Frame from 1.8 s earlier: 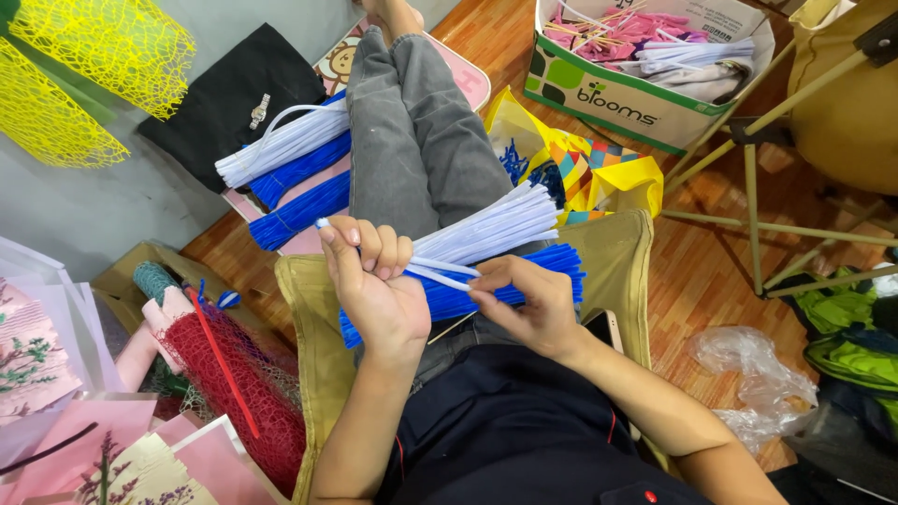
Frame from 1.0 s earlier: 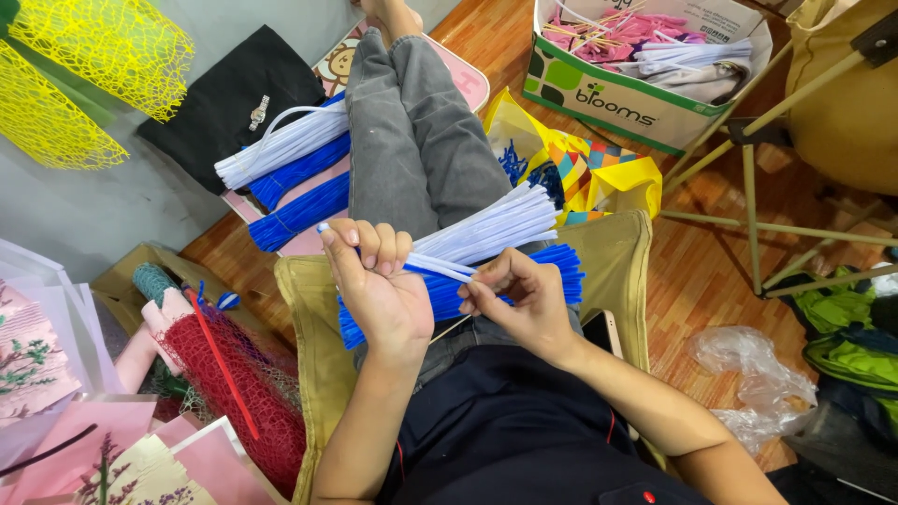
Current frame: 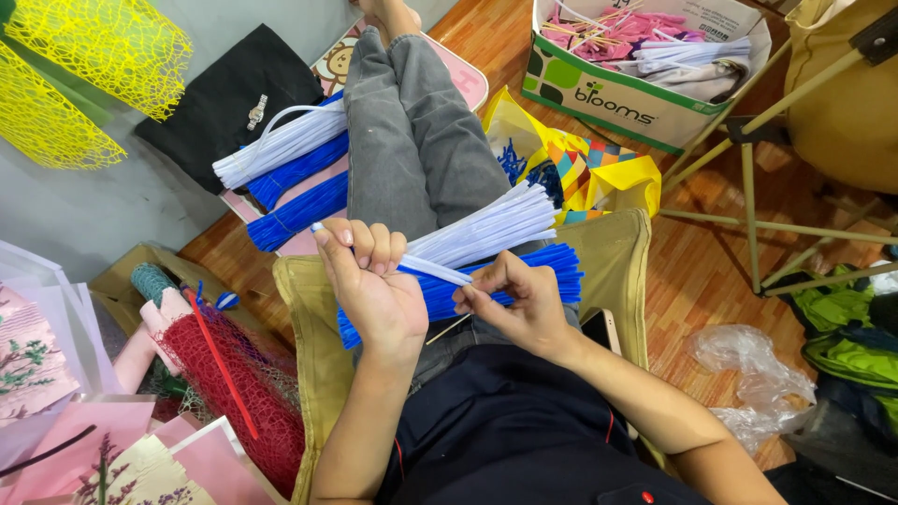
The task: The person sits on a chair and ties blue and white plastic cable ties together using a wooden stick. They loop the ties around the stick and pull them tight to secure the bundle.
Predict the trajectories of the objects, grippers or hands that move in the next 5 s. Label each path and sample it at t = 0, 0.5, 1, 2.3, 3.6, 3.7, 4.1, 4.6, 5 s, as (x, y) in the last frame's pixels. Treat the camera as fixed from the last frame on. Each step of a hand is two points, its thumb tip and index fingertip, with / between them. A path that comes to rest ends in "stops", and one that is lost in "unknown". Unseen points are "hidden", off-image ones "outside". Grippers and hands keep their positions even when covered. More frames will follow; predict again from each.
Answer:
folded blue and white pipe cleaner bunch: (411, 265) (409, 263) (399, 263) (466, 278) (482, 243) (481, 243) (473, 248) (478, 246) (483, 235)
left hand: (315, 230)/(346, 245) (314, 229)/(346, 244) (333, 207)/(368, 209) (460, 213)/(487, 220) (479, 205)/(502, 237) (477, 206)/(502, 237) (456, 205)/(494, 232) (461, 210)/(493, 236) (502, 232)/(515, 235)
right hand: (461, 291)/(471, 295) (464, 284)/(474, 286) (471, 336)/(447, 289) (473, 289)/(466, 298) (480, 268)/(487, 267) (474, 263)/(487, 261) (482, 267)/(466, 264) (484, 266)/(490, 269) (480, 260)/(487, 262)

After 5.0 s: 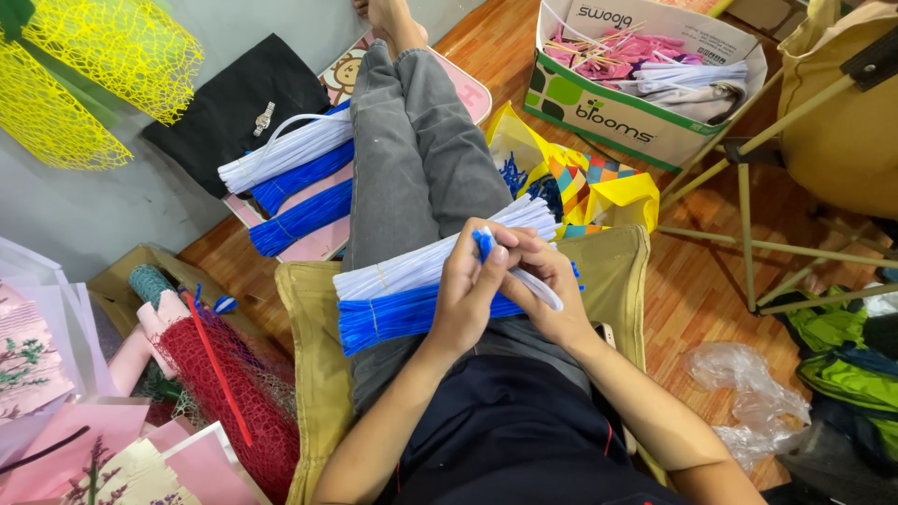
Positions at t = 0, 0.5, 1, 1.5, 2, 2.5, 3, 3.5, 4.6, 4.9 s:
folded blue and white pipe cleaner bunch: (488, 247) (474, 258) (478, 252) (480, 244) (489, 243) (470, 248) (436, 239) (449, 251) hidden hidden
left hand: (509, 245)/(520, 248) (447, 220)/(474, 245) (470, 225)/(499, 253) (474, 232)/(504, 253) (492, 237)/(518, 250) (449, 221)/(472, 248) (436, 236)/(456, 261) (448, 249)/(472, 273) (436, 244)/(463, 276) (437, 240)/(464, 270)
right hand: (484, 272)/(491, 274) (489, 284)/(485, 278) (496, 270)/(490, 266) (492, 257)/(489, 262) (493, 253)/(490, 261) (475, 271)/(483, 256) (475, 267)/(488, 265) (478, 267)/(493, 267) (486, 282)/(490, 307) (497, 279)/(502, 313)

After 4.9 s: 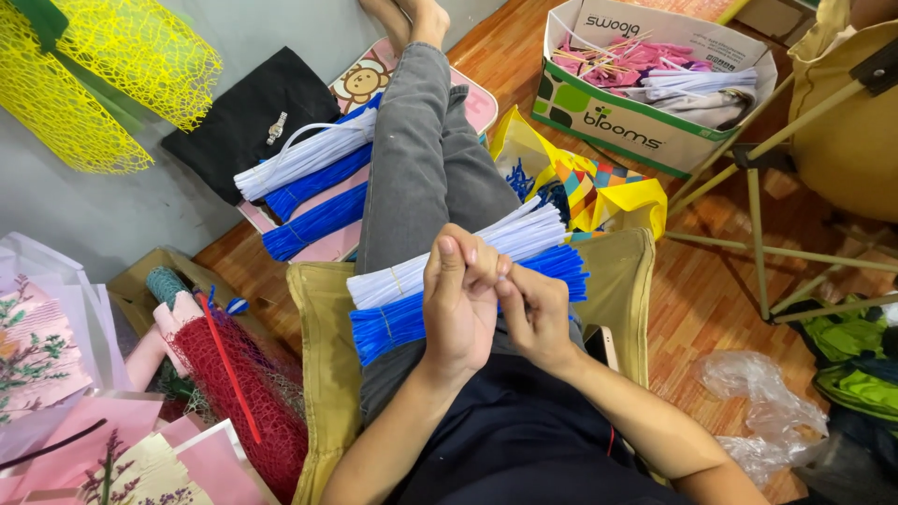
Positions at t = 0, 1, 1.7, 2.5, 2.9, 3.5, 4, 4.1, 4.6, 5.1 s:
folded blue and white pipe cleaner bunch: hidden (504, 252) (496, 241) (477, 237) (453, 225) (461, 228) (472, 233) (483, 237) (509, 259) (509, 256)
single blue pipe cleaner: hidden hidden hidden hidden hidden (558, 242) (527, 274) (529, 266) (542, 298) (525, 275)
left hand: (442, 235)/(468, 264) (509, 241)/(525, 229) (505, 242)/(503, 240) (489, 232)/(487, 228) (465, 220)/(467, 221) (467, 222)/(470, 223) (477, 227)/(478, 226) (486, 234)/(485, 225) (513, 258)/(511, 231) (522, 261)/(525, 251)
right hand: (501, 275)/(506, 309) (499, 264)/(508, 258) (512, 246)/(517, 250) (510, 240)/(508, 231) (492, 291)/(499, 285) (497, 274)/(502, 280) (527, 274)/(537, 280) (535, 279)/(544, 283) (554, 293)/(560, 302) (535, 269)/(540, 282)

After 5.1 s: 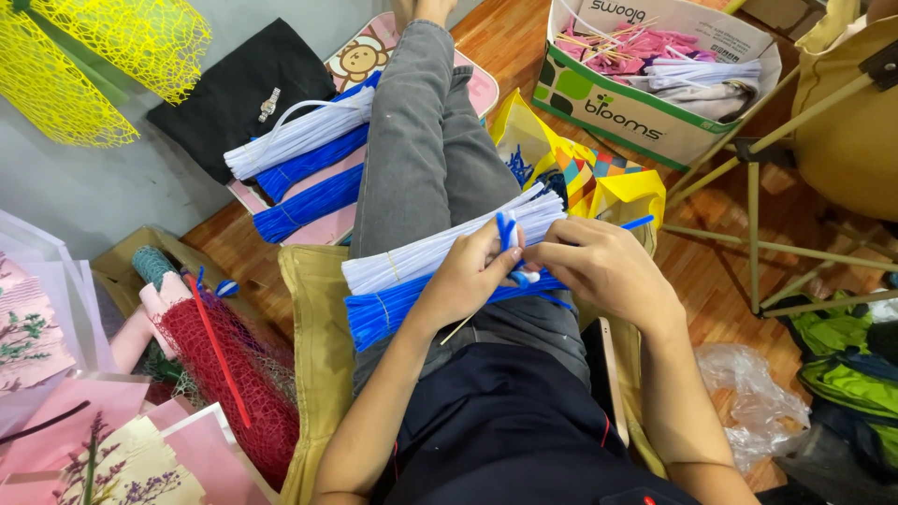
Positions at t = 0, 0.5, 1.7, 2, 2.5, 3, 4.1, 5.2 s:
folded blue and white pipe cleaner bunch: (511, 243) (512, 230) (448, 212) (428, 201) (312, 213) (327, 220) (294, 196) (289, 196)
single blue pipe cleaner: (528, 262) (517, 257) (480, 238) (458, 227) (375, 222) (384, 229) (350, 227) (346, 233)
left hand: (523, 248)/(527, 238) (518, 231)/(530, 229) (456, 209)/(471, 228) (430, 196)/(450, 215) (306, 217)/(339, 213) (329, 220)/(358, 220) (286, 188)/(317, 200) (292, 195)/(324, 201)
right hand: (537, 257)/(542, 270) (510, 261)/(530, 264) (541, 213)/(530, 216) (553, 215)/(526, 209) (485, 262)/(475, 253) (466, 278)/(470, 281) (441, 310)/(461, 330) (448, 296)/(431, 305)

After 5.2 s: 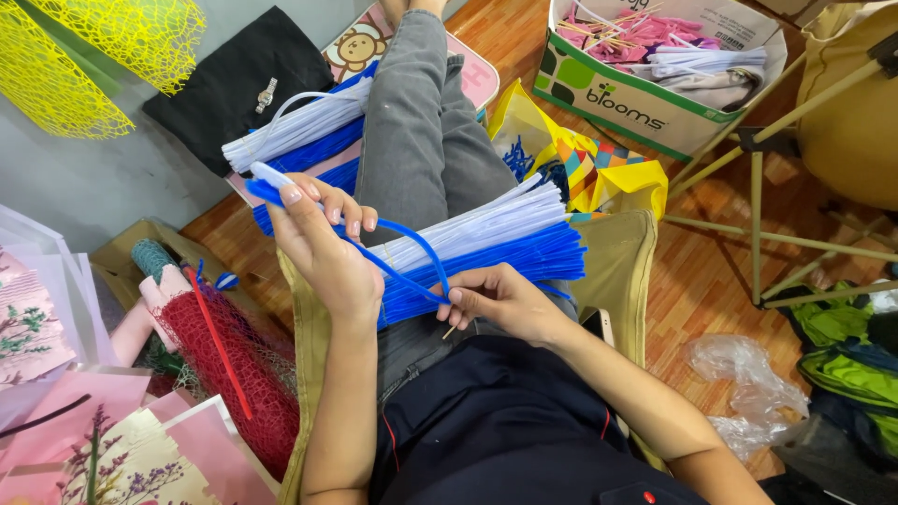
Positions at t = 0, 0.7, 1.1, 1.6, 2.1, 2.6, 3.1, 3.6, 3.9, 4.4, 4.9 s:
folded blue and white pipe cleaner bunch: (283, 191) (284, 189) (343, 178) (311, 176) (271, 184) (266, 181) (437, 208) (463, 223) (477, 219) stops
single blue pipe cleaner: (344, 229) (346, 229) (374, 216) (362, 234) (378, 261) (383, 261) (496, 301) (535, 323) (550, 320) (569, 307) (574, 276)
left hand: (287, 190)/(320, 196) (289, 189)/(321, 195) (335, 164)/(359, 185) (307, 170)/(331, 189) (273, 181)/(285, 199) (271, 178)/(285, 197) (429, 190)/(451, 207) (450, 201)/(472, 218) (469, 200)/(487, 212) (515, 217)/(521, 211) (511, 220)/(518, 215)
right hand: (448, 292)/(431, 300) (432, 313)/(433, 326) (452, 304)/(462, 329) (464, 298)/(470, 319) (451, 301)/(458, 326) (457, 296)/(465, 319) (491, 260)/(467, 256) (511, 285)/(488, 280) (523, 279)/(502, 274) (546, 266)/(518, 256) (522, 246)/(528, 246)

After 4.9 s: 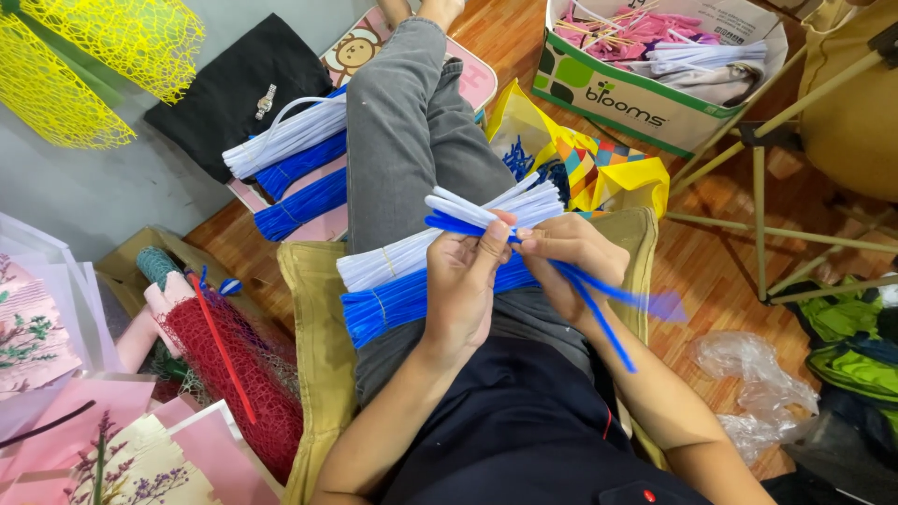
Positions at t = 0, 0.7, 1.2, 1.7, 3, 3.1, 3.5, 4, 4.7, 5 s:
folded blue and white pipe cleaner bunch: (466, 215) (463, 322) (438, 200) (446, 201) (506, 188) (503, 174) (545, 208) (536, 205) (526, 214) (530, 210)
single blue pipe cleaner: (568, 274) (527, 274) (478, 218) (497, 225) (504, 211) (492, 207) (516, 231) (490, 211) (482, 212) (479, 206)
left hand: (504, 220)/(512, 215) (479, 333)/(500, 324) (476, 202)/(468, 199) (488, 206)/(476, 208) (510, 205)/(518, 196) (493, 199)/(501, 190) (517, 221)/(521, 211) (514, 213)/(510, 206) (489, 207)/(492, 209) (484, 203)/(493, 208)
right hand: (516, 245)/(522, 245) (502, 303)/(507, 284) (480, 276)/(477, 273) (505, 233)/(493, 234) (510, 216)/(500, 203) (491, 239)/(483, 236) (572, 195)/(570, 194) (540, 215)/(538, 217) (534, 210)/(551, 223) (541, 216)/(557, 198)

